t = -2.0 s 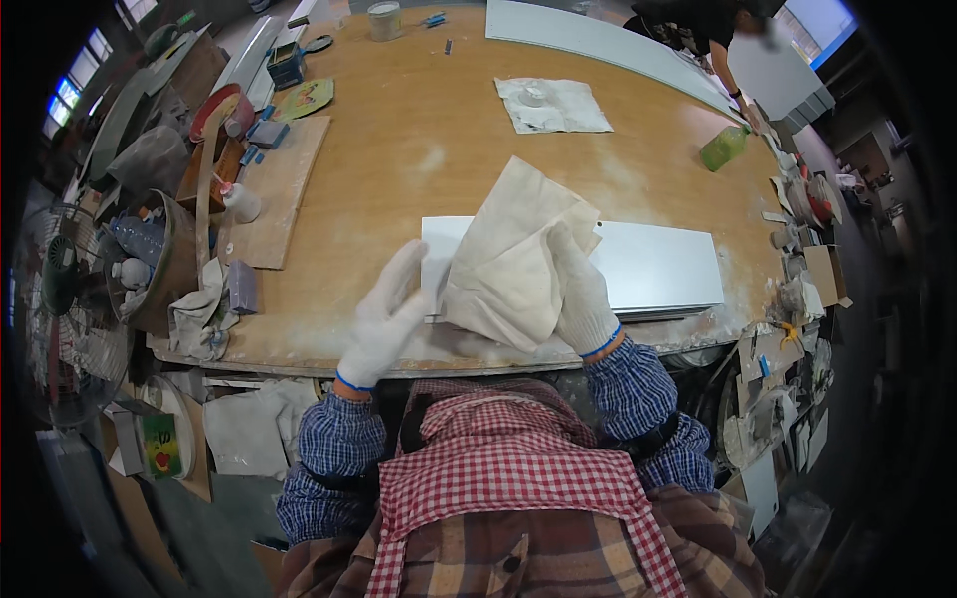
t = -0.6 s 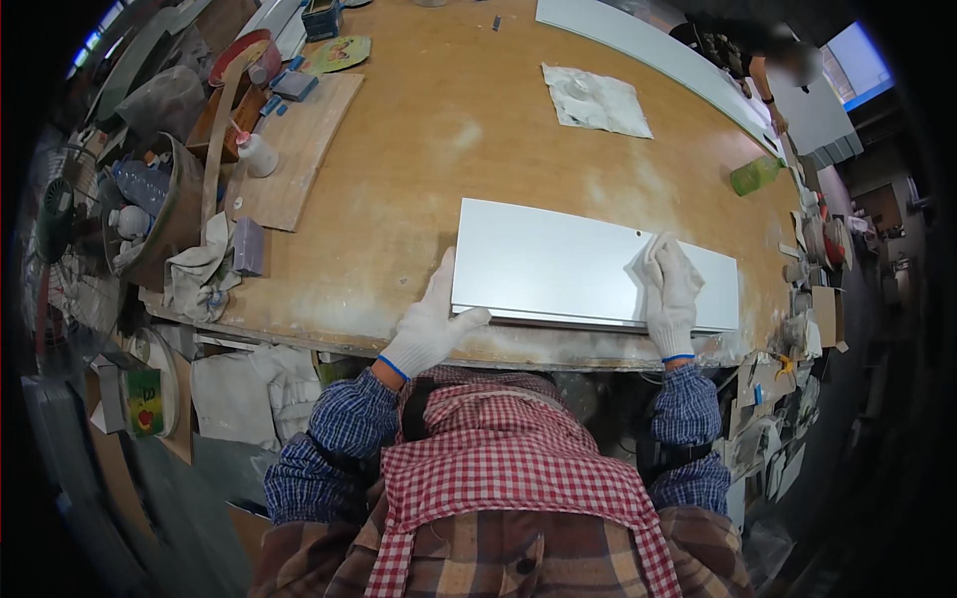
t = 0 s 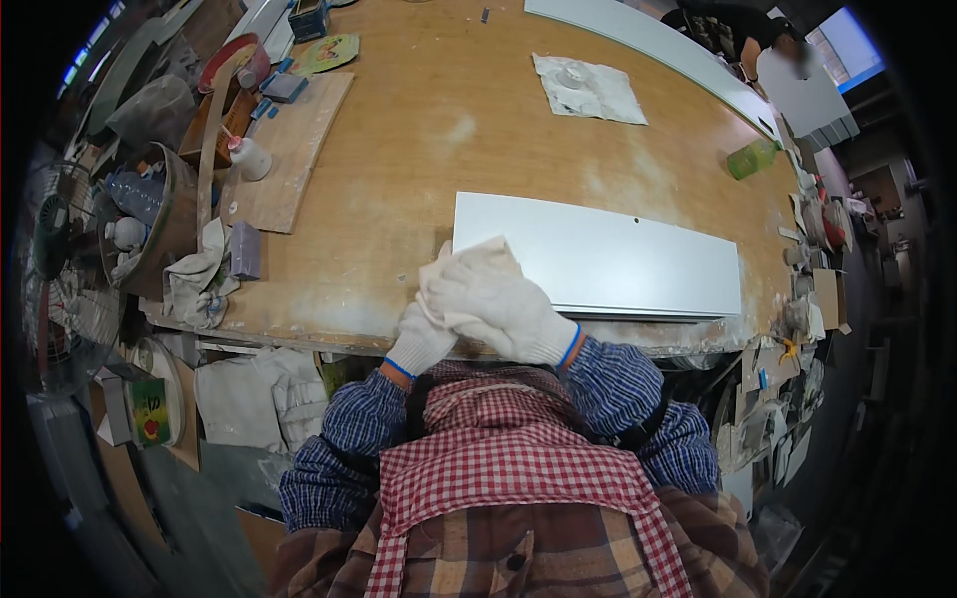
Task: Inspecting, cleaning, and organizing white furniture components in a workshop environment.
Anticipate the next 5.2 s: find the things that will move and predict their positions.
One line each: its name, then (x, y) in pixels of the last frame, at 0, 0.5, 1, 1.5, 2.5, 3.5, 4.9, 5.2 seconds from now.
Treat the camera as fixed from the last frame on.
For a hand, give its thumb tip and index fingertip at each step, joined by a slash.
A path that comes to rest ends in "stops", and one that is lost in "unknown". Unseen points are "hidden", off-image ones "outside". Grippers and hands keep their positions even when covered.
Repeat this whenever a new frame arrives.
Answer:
beige wiping cloth: (470, 275) (552, 263) (687, 259) (611, 258) (697, 309) (612, 275) (686, 317) (724, 292)
white grooved panel: (601, 262) (615, 263) (612, 263) (626, 265) (624, 280) (628, 280) (634, 295) (631, 290)
left hand: (475, 323)/(452, 265) (450, 237)/(438, 211) (445, 232)/(435, 198) (446, 260)/(438, 217) (440, 303)/(458, 262) (444, 317)/(465, 290) (462, 333)/(468, 306) (461, 337)/(455, 312)
right hand: (458, 331)/(442, 309) (542, 292)/(531, 259) (658, 249)/(666, 238) (592, 259)/(599, 241) (673, 316)/(678, 310) (594, 279)/(599, 268) (665, 325)/(663, 318) (704, 296)/(707, 288)

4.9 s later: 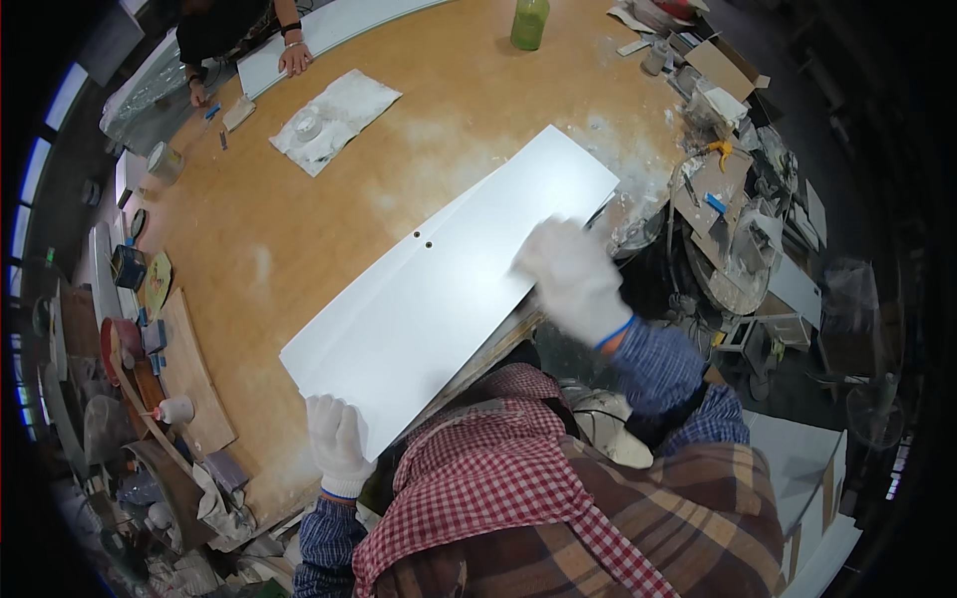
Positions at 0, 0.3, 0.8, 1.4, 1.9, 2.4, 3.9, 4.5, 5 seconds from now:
beige wiping cloth: (546, 254) (578, 181) (549, 146) (595, 205) (634, 264) (378, 398) (537, 178) (418, 454) (415, 443)
white grooved panel: (467, 292) (466, 284) (451, 285) (445, 289) (400, 280) (449, 278) (448, 318) (446, 325) (457, 304)
left hand: (372, 432)/(351, 416) (374, 435)/(350, 425) (369, 430)/(346, 416) (348, 400)/(289, 391) (341, 426)/(333, 398) (328, 427)/(352, 400) (323, 439)/(360, 409) (319, 432)/(375, 392) (369, 401)/(403, 387)
right hand: (528, 283)/(521, 278) (559, 205)/(558, 194) (508, 158)/(502, 147) (422, 477)/(408, 469) (678, 254)/(646, 238) (381, 426)/(356, 402) (493, 204)/(487, 192) (456, 487)/(434, 479) (435, 476)/(415, 465)

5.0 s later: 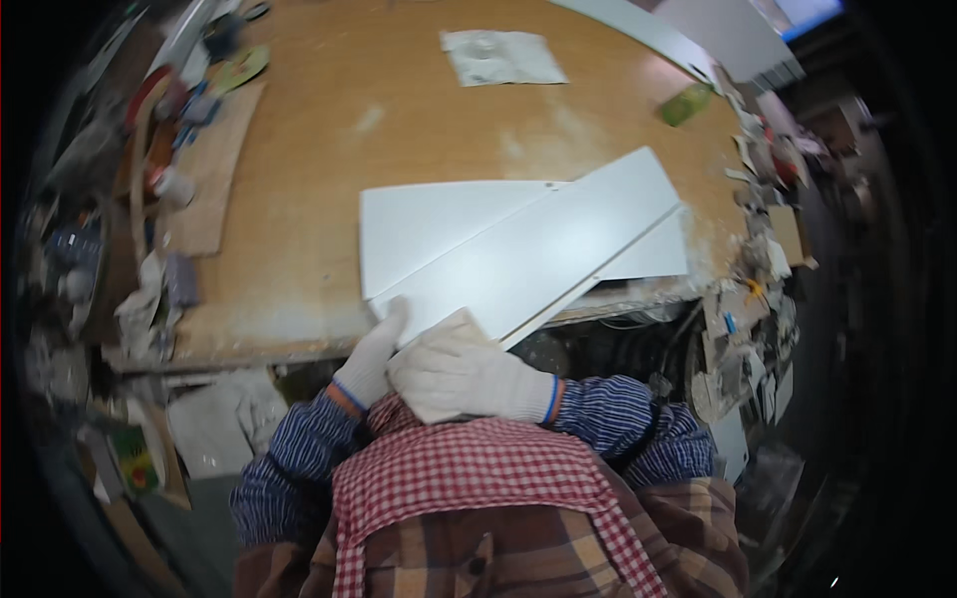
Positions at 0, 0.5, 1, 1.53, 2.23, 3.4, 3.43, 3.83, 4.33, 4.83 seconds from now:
beige wiping cloth: (441, 356) (637, 174) (521, 220) (549, 211) (428, 250) (593, 222) (571, 228) (574, 215) (545, 255) (539, 198)
white grooved panel: (538, 262) (509, 260) (253, 182) (282, 220) (284, 212) stops
white grooved panel: (449, 221) (449, 221) (449, 221) (449, 221) (449, 221) (544, 234) (543, 234) (535, 234) (547, 229) (552, 227)
left hand: (397, 298)/(429, 306) (359, 314)/(383, 307) (199, 367)/(213, 347) (243, 348)/(257, 339) (300, 268)/(319, 276) (340, 232)/(324, 211) (339, 232)/(323, 211) (334, 231)/(320, 212) (339, 233)/(323, 209) (363, 235)/(349, 211)
right hand: (440, 399)/(427, 377) (648, 174)/(645, 165) (492, 236)/(499, 217) (522, 220)/(528, 193) (401, 289)/(395, 255) (580, 218)/(585, 211) (553, 224)/(559, 213) (553, 218)/(557, 209) (529, 257)/(537, 246) (506, 197)/(514, 186)

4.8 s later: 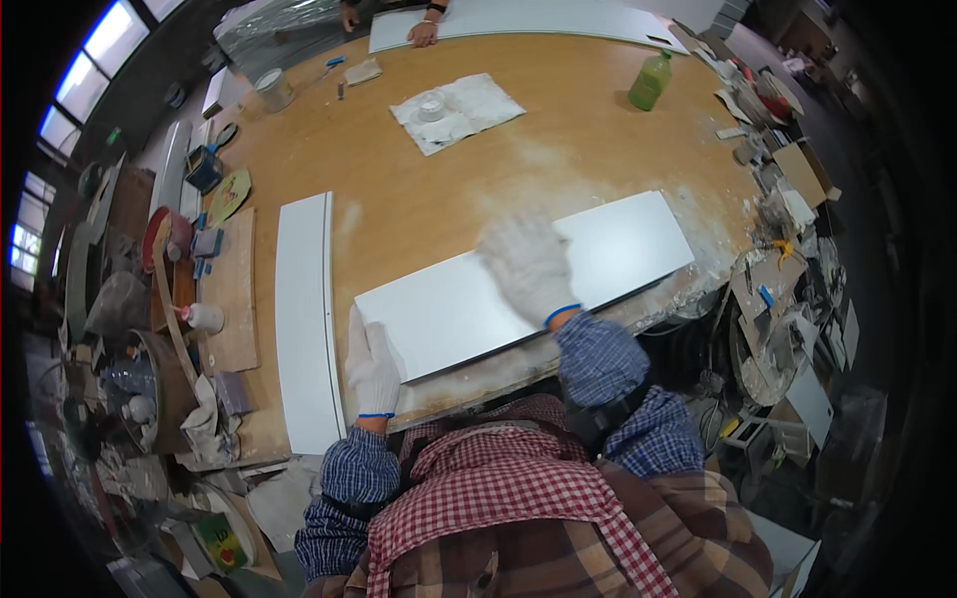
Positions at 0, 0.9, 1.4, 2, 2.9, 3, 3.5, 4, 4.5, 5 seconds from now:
beige wiping cloth: (520, 247) (497, 287) (382, 311) (490, 296) (567, 291) (558, 306) (727, 238) (485, 329) (532, 295) (612, 259)
white grooved panel: (531, 278) (487, 294) (518, 283) (521, 288) (563, 287) (562, 288) (546, 270) (553, 304) (549, 300) (548, 294)
left hand: (371, 327)/(356, 307) (432, 372)/(378, 335) (431, 368)/(385, 331) (386, 333)/(353, 297) (440, 423)/(425, 368) (406, 406)/(411, 370) (390, 382)/(387, 361) (383, 384)/(396, 379) (397, 394)/(424, 397) (393, 376)/(418, 379)
right hand: (488, 257)/(494, 243) (514, 283)/(498, 272) (377, 348)/(363, 330) (470, 327)/(466, 312) (542, 313)/(550, 297) (536, 332)/(541, 311) (716, 248)/(725, 226) (465, 360)/(472, 334) (502, 316)/(510, 302) (585, 257)/(594, 255)

